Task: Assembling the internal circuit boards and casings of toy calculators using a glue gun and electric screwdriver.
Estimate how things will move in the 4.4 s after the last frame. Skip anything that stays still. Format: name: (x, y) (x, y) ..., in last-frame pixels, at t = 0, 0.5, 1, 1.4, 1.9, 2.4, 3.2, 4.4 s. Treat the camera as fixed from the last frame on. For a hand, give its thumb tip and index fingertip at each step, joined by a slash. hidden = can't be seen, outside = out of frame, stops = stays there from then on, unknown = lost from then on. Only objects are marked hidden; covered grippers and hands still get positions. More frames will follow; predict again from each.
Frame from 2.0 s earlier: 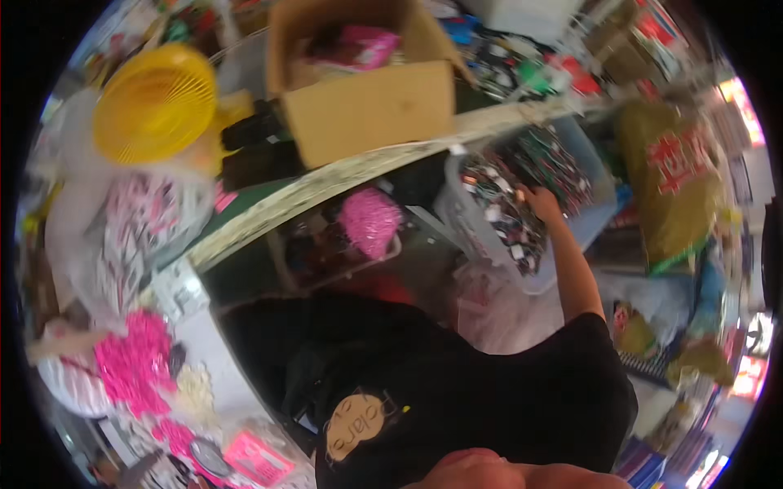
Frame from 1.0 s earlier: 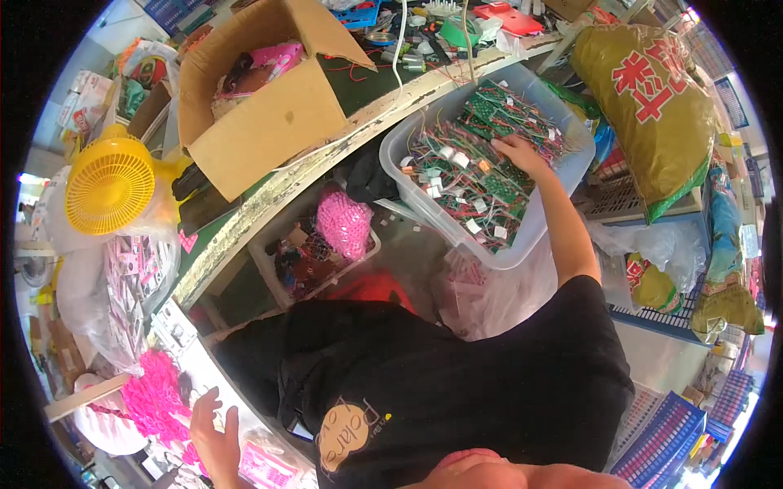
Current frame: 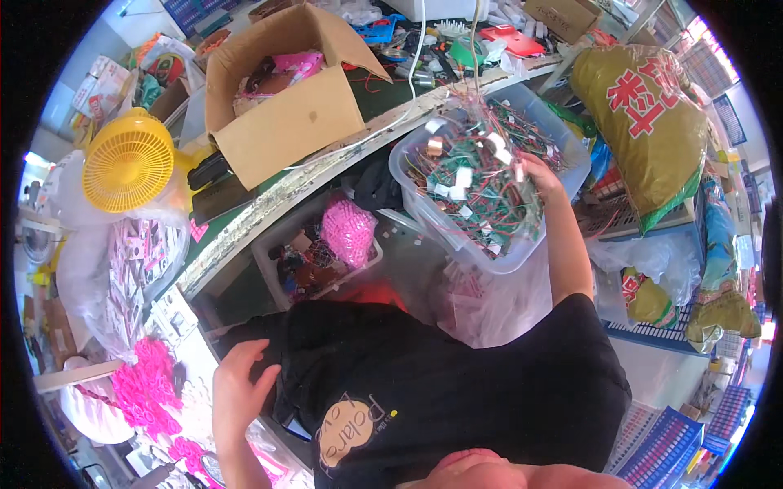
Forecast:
stack of green wired circuit board panels: (471, 180) (453, 196) (405, 222) (414, 222) (393, 238) (210, 313) outside hidden
green wired circuit board panel: hidden hidden (482, 210) (491, 190) (435, 242) hidden hidden hidden
left hand: (271, 371)/(263, 344) (430, 209)/(441, 209) (380, 220)/(392, 217) (387, 219)/(402, 215) (364, 269)/(362, 243) (213, 344)/(175, 337) outside (194, 485)/(186, 483)
right hand: (519, 158)/(506, 153) (478, 192)/(478, 178) (482, 208)/(478, 186) (512, 175)/(514, 171) (454, 240)/(434, 225) (230, 333)/(211, 300) outside (501, 183)/(509, 180)

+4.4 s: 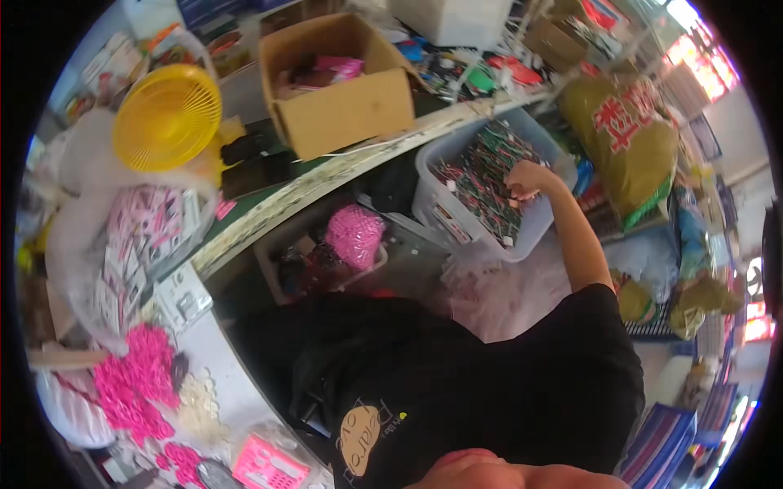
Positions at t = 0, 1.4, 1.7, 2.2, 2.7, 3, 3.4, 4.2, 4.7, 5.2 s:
stack of green wired circuit board panels: (481, 199) (473, 204) (505, 174) (495, 177) (396, 213) (233, 347) (196, 467) outside hidden hidden
left hand: outside (172, 452)/(161, 445) (175, 440)/(165, 431) (197, 426)/(188, 415) (368, 366)/(330, 307) (245, 374)/(219, 365) outside outside (189, 484)/(175, 482) (162, 458)/(148, 452)
right hand: (493, 187)/(499, 185) (485, 180)/(490, 191) (509, 158)/(500, 169) (508, 163)/(494, 184) (408, 181)/(392, 195) (243, 336)/(231, 330) (204, 475)/(200, 471) (228, 425)/(227, 426) (492, 184)/(499, 186) (471, 199)/(482, 198)

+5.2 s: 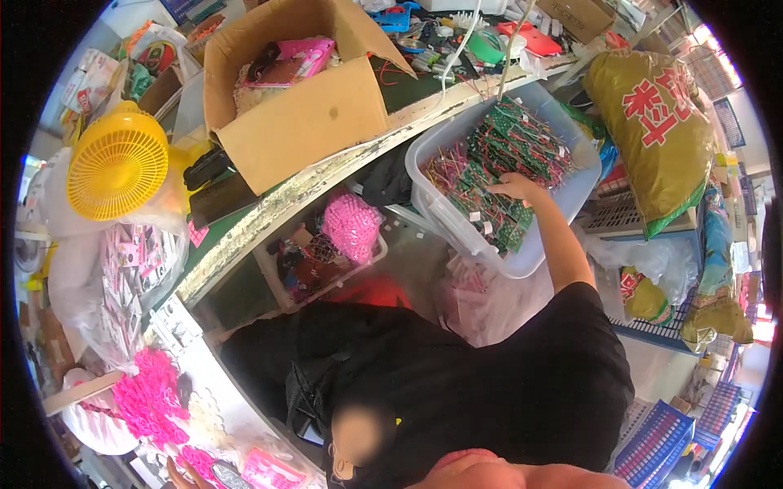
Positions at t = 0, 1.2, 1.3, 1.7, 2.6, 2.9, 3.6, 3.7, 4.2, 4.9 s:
stack of green wired circuit board panels: (520, 143) (530, 133) (530, 138) (531, 143) (562, 162) (561, 152) (586, 124) (601, 124) (288, 353) outside
left hand: (180, 461)/(167, 455) (190, 448)/(183, 443) (191, 443)/(185, 437) (193, 425)/(188, 418) (237, 389)/(230, 377) (269, 377)/(260, 363) (261, 375)/(253, 360) (267, 372)/(258, 356) (285, 403)/(195, 334) outside
right hand: (490, 192)/(503, 188) (521, 143)/(516, 139) (518, 146)/(513, 144) (516, 152)/(511, 153) (565, 188)/(556, 182) (565, 170)/(560, 167) (563, 136)/(566, 139) (576, 138)/(577, 139) (379, 327)/(346, 300) outside

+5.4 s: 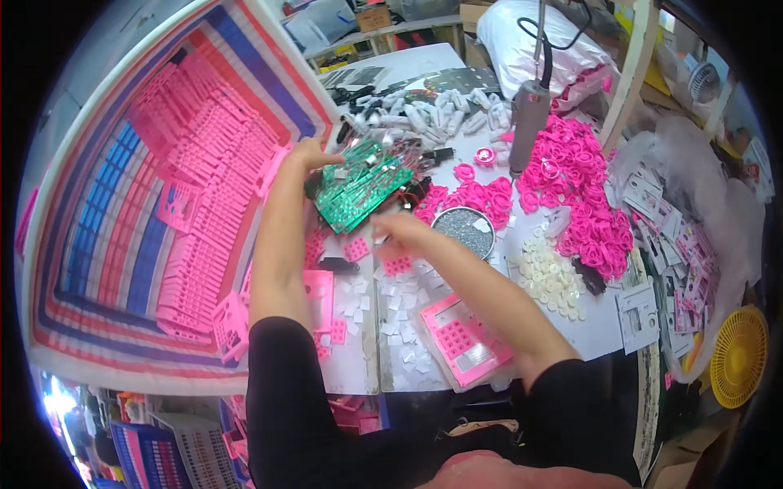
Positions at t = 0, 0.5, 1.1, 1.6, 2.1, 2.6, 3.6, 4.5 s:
stack of green wired circuit board panels: hidden hidden outside outside outside outside outside (626, 440)
left hand: (343, 161)/(328, 136) (372, 171)/(367, 150) (579, 297)/(591, 258) (580, 306)/(587, 274) (563, 261)/(570, 241) (571, 305)/(581, 287) (588, 321)/(595, 313) (605, 440)/(627, 407)
right hand: (373, 223)/(374, 228) outside outside outside outside outside outside (625, 462)/(635, 442)

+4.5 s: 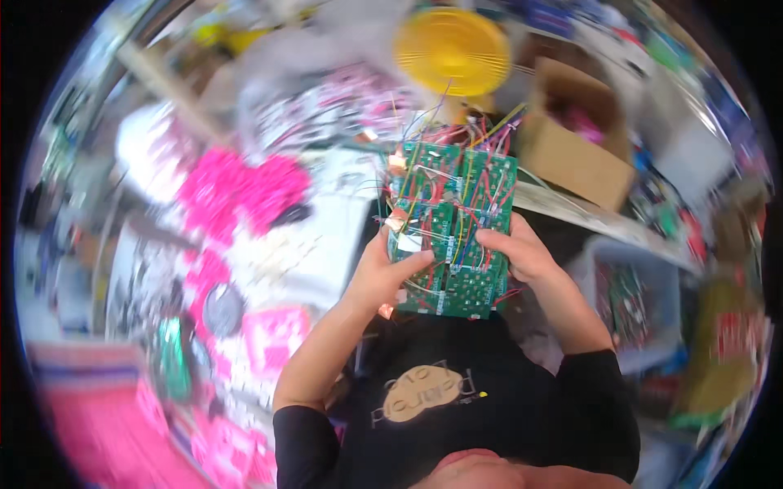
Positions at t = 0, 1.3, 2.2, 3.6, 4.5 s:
stack of green wired circuit board panels: (453, 230) (162, 337) hidden hidden (154, 387)
stack of green wired circuit board panels: hidden hidden (614, 304) (647, 308) (415, 240)
left hand: (430, 259)/(416, 221) (190, 342)/(157, 338) (212, 266)/(171, 245) (262, 264)/(246, 238) (405, 274)/(392, 217)
right hand: (479, 236)/(468, 216) (340, 252)/(334, 250) (615, 323)/(613, 321) (664, 314)/(664, 317) (490, 221)/(477, 204)

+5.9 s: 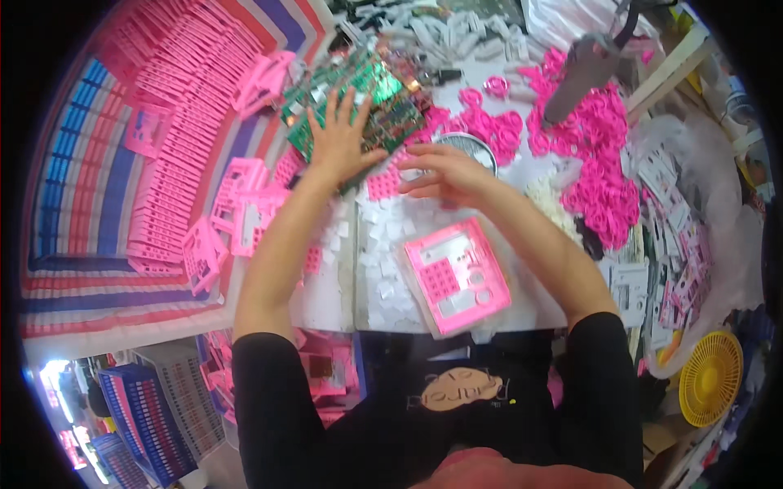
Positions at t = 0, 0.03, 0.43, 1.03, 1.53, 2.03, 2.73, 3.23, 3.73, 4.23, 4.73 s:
small brown-backed circuit board with wires: hidden hidden (341, 169) (344, 160) (339, 156) (377, 218) (398, 289) (410, 292) (398, 311) (480, 377) (453, 281)
left hand: (379, 150)/(363, 97) (378, 150)/(361, 97) (319, 182)/(305, 181) (347, 157)/(331, 165) (349, 152)/(338, 164) (375, 227)/(370, 239) (404, 301)/(401, 274) (402, 306)/(415, 269) (398, 322)/(399, 299) (477, 383)/(473, 369) (456, 359)/(455, 337)
right hand: (415, 161)/(407, 152) (426, 165)/(413, 156) (517, 246)/(507, 235) (511, 263)/(499, 257) (533, 271)/(522, 271) (455, 269)/(428, 260) (471, 246)/(459, 250) (434, 262)/(427, 274) (611, 323)/(601, 278) (515, 396)/(492, 357) (453, 276)/(437, 268)

